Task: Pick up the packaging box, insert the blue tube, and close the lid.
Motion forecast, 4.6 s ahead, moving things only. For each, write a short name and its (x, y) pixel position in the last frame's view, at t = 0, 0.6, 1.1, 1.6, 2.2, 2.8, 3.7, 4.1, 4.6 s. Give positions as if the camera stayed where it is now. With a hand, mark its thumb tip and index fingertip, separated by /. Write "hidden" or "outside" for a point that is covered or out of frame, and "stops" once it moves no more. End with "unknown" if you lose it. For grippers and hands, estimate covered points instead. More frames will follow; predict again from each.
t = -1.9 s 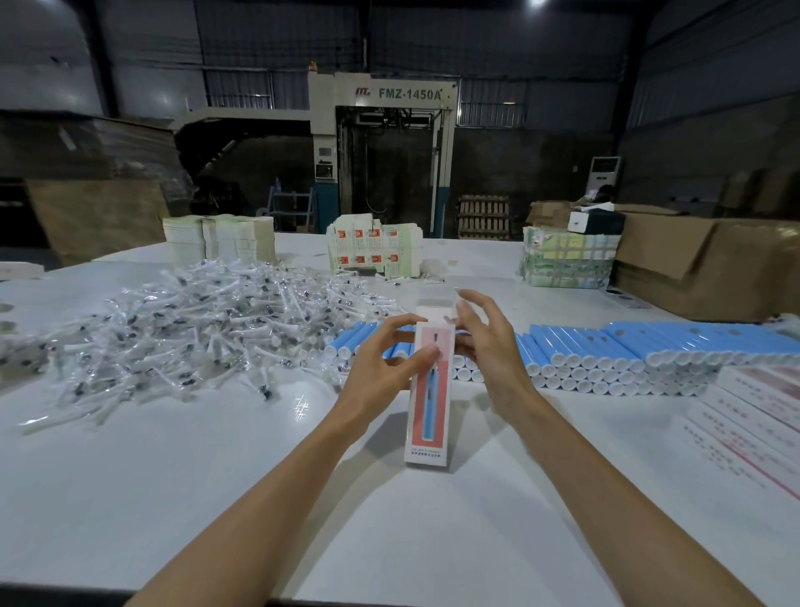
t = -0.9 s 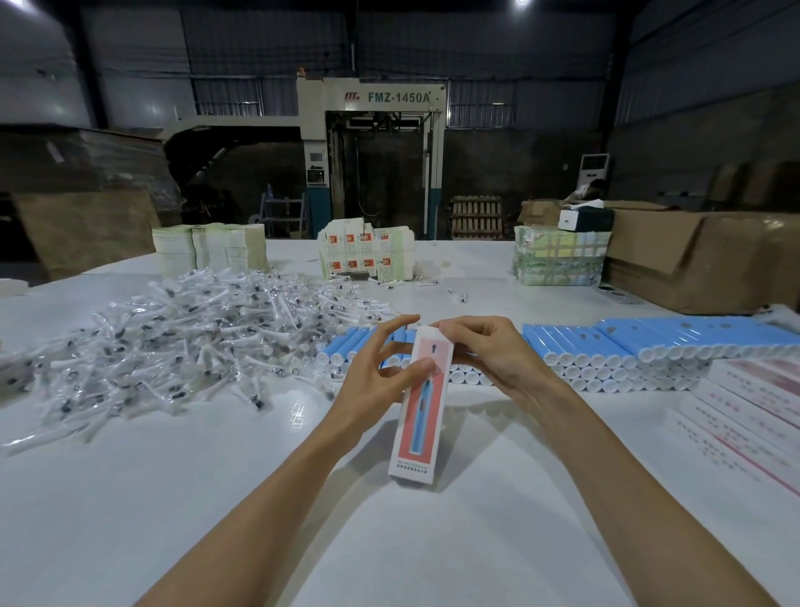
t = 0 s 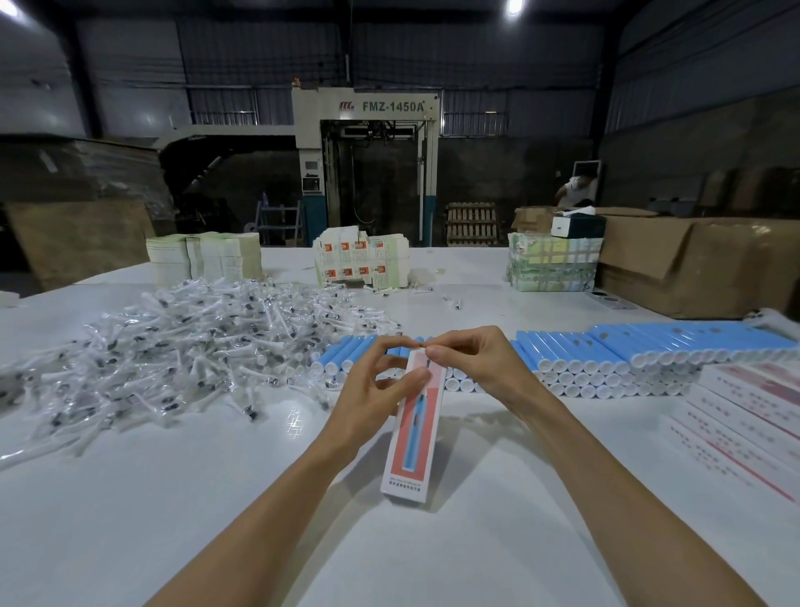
pink and white packaging box: (415, 424) (392, 379) (609, 328) outside outside hidden hidden hidden hidden
left hand: (420, 360)/(407, 340) (374, 353)/(352, 343) (400, 363)/(394, 351) (410, 379)/(414, 368) (417, 394)/(423, 389) (154, 393)/(154, 382) outside outside outside
right hand: (429, 348)/(422, 348) (376, 393)/(400, 350) (609, 344)/(614, 316) outside (560, 327)/(556, 340) (340, 409)/(335, 423) (211, 413)/(201, 417) (207, 413)/(195, 413) (227, 401)/(212, 403)

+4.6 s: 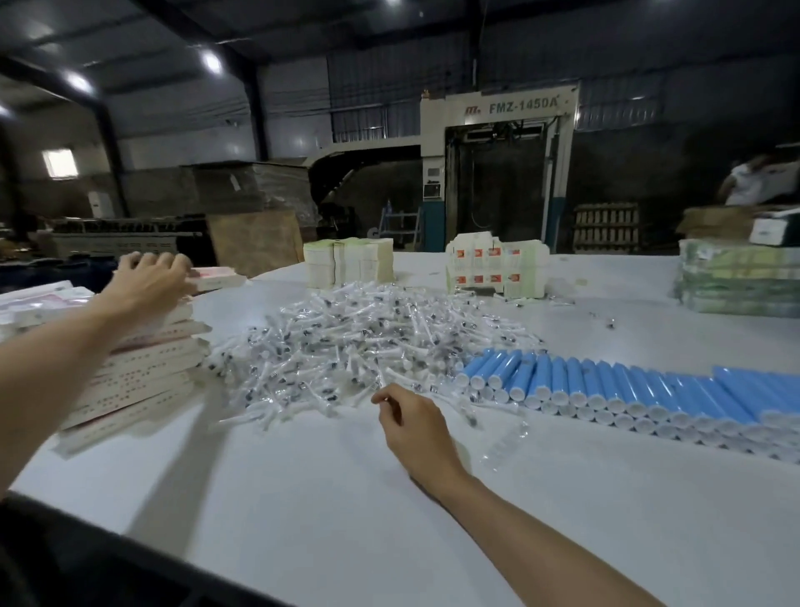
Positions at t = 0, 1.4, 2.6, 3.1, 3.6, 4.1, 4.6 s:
pink and white packaging box: (200, 279) (488, 386) (487, 391) (521, 401) (545, 426) (518, 397) (410, 351)
blue tube: hidden hidden (542, 335) (569, 276) (558, 328) hidden hidden
left hand: (188, 283)/(177, 264) (490, 371)/(444, 328) (489, 362)/(456, 326) (526, 378)/(490, 326) (556, 397)/(516, 340) (522, 363)/(492, 316) (397, 316)/(372, 286)
right hand: (386, 404)/(372, 403) (532, 381)/(532, 372) (531, 326)/(553, 341) (558, 271)/(560, 276) (541, 326)/(559, 347) (555, 323)/(543, 320) (414, 447)/(413, 435)

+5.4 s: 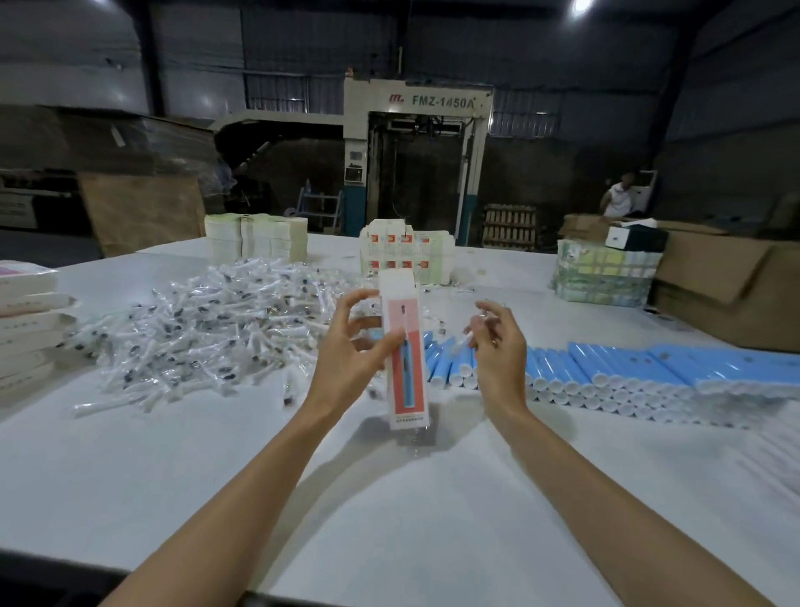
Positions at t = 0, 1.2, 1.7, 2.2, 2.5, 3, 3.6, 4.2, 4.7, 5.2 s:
pink and white packaging box: (405, 359) (482, 389) (475, 394) (472, 387) (474, 393) (480, 408) (480, 427) (480, 417) stops
plastic-wrapped brush head: (465, 338) (491, 312) hidden hidden hidden hidden hidden hidden hidden hidden
left hand: (401, 329)/(375, 295) (482, 357)/(460, 317) (476, 358)/(451, 313) (464, 347)/(444, 302) (464, 349)/(455, 313) (476, 361)/(467, 330) (482, 374)/(475, 339) (484, 370)/(467, 338) (485, 370)/(466, 325) (479, 367)/(463, 335)
right hand: (475, 320)/(475, 308) (491, 294)/(502, 285) (464, 324)/(468, 328) (482, 338)/(484, 311) (475, 342)/(471, 317) (513, 315)/(500, 314) (499, 347)/(484, 335) (492, 336)/(482, 334) (492, 338)/(484, 337) (484, 349)/(477, 345)

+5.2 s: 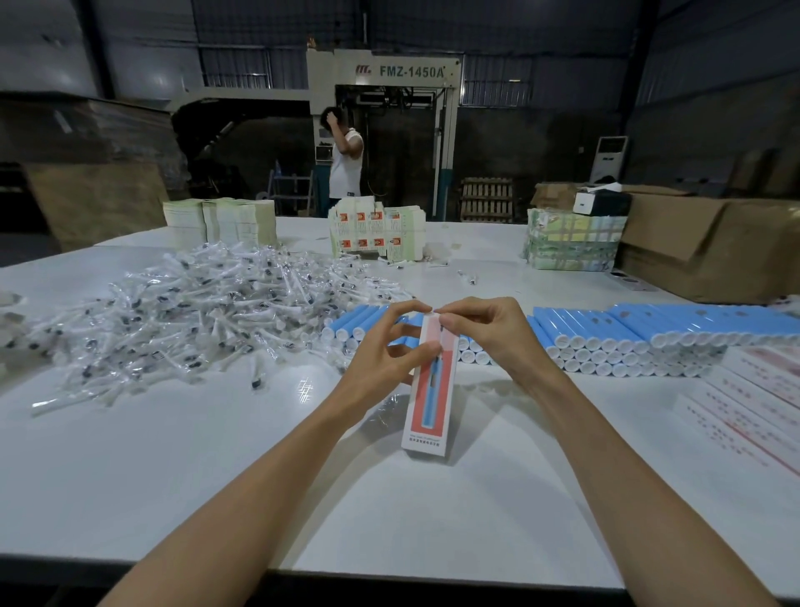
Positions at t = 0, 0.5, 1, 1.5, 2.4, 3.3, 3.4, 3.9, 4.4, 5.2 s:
pink and white packaging box: (431, 383) (418, 354) (562, 329) outside outside hidden hidden hidden hidden hidden
pink and white packaging box: hidden hidden hidden hidden hidden outside outside (43, 244) (284, 292) (362, 337)
left hand: (437, 335)/(423, 305) (411, 325)/(382, 305) (488, 368)/(488, 336) (473, 397)/(496, 387) (385, 373)/(394, 366) outside outside (45, 293)/(6, 247) (290, 292)/(286, 282) (362, 326)/(361, 317)
right hand: (443, 317)/(437, 314) (403, 336)/(427, 306) (551, 352)/(564, 307) outside (397, 347)/(388, 344) (219, 381)/(216, 394) (221, 378)/(216, 391) (230, 380)/(221, 389) (316, 331)/(305, 340) (399, 305)/(403, 320)

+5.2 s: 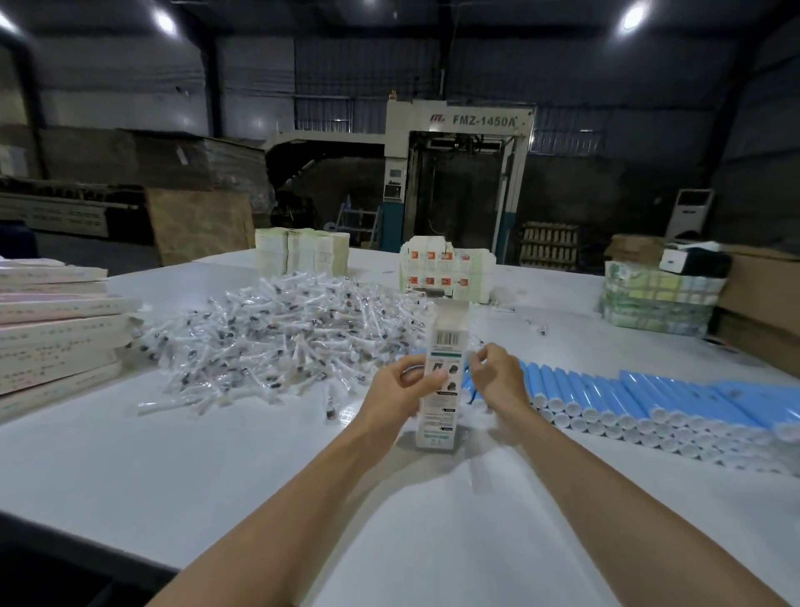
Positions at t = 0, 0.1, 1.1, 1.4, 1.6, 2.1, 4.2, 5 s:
pink and white packaging box: (442, 382) (448, 385) (452, 398) (445, 397) (444, 398) (493, 435) (347, 371) (519, 419)
blue tube: hidden hidden hidden hidden (501, 306) (527, 299) hidden hidden
left hand: (445, 371)/(441, 361) (447, 369)/(446, 359) (449, 376)/(414, 334) (442, 366)/(417, 336) (444, 368)/(420, 337) (498, 404)/(472, 353) (349, 343)/(327, 307) (527, 390)/(499, 346)

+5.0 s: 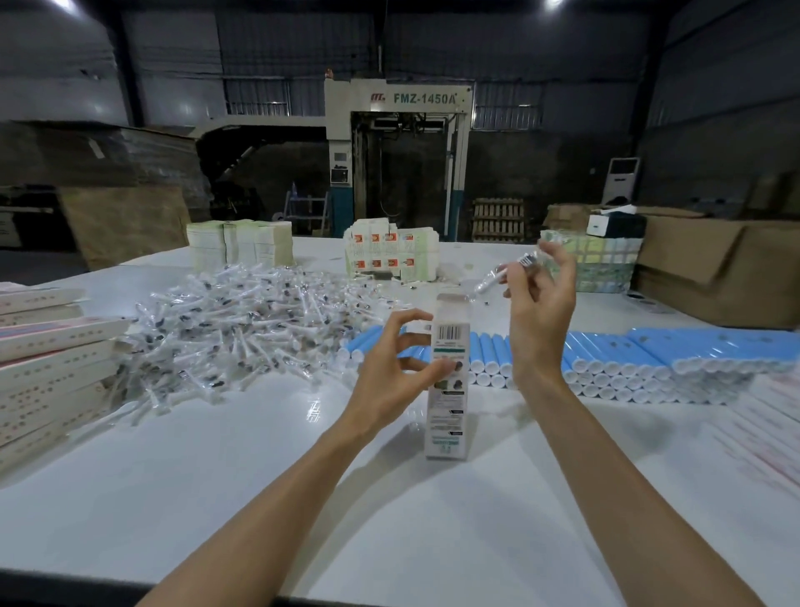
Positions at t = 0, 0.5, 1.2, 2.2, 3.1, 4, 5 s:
pink and white packaging box: (448, 386) (438, 384) (434, 387) (433, 397) (434, 413) (438, 406) (442, 406)
plastic-wrapped brush head: (505, 273) (434, 291) hidden hidden hidden hidden hidden
left hand: (453, 357)/(425, 319) (444, 357)/(414, 313) (437, 355)/(409, 310) (432, 361)/(417, 327) (439, 369)/(433, 332) (446, 370)/(422, 320) (443, 372)/(426, 327)
right hand: (516, 264)/(534, 248) (432, 295)/(433, 280) (427, 320)/(423, 325) (439, 342)/(435, 336) (462, 331)/(442, 317) (452, 325)/(442, 325) (451, 333)/(444, 325)

